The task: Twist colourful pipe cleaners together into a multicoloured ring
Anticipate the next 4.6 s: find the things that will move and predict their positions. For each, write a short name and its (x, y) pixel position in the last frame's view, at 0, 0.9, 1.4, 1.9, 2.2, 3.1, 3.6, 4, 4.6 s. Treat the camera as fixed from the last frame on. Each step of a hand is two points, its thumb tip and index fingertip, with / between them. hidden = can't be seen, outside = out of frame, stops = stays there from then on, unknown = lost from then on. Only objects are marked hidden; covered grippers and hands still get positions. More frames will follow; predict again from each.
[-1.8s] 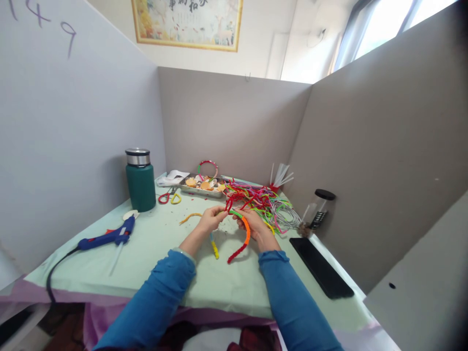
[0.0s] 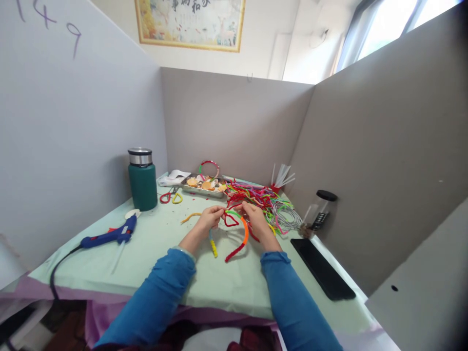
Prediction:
red pipe cleaner: (230, 216) (237, 223) (230, 224) (231, 224) (246, 209) stops
right hand: (242, 205)/(236, 210) (236, 213)/(241, 216) (231, 214)/(226, 218) (232, 216)/(227, 222) (241, 204)/(239, 210) (235, 216)/(233, 220) (234, 221)/(235, 225) (239, 210)/(240, 214) (236, 215)/(236, 217)

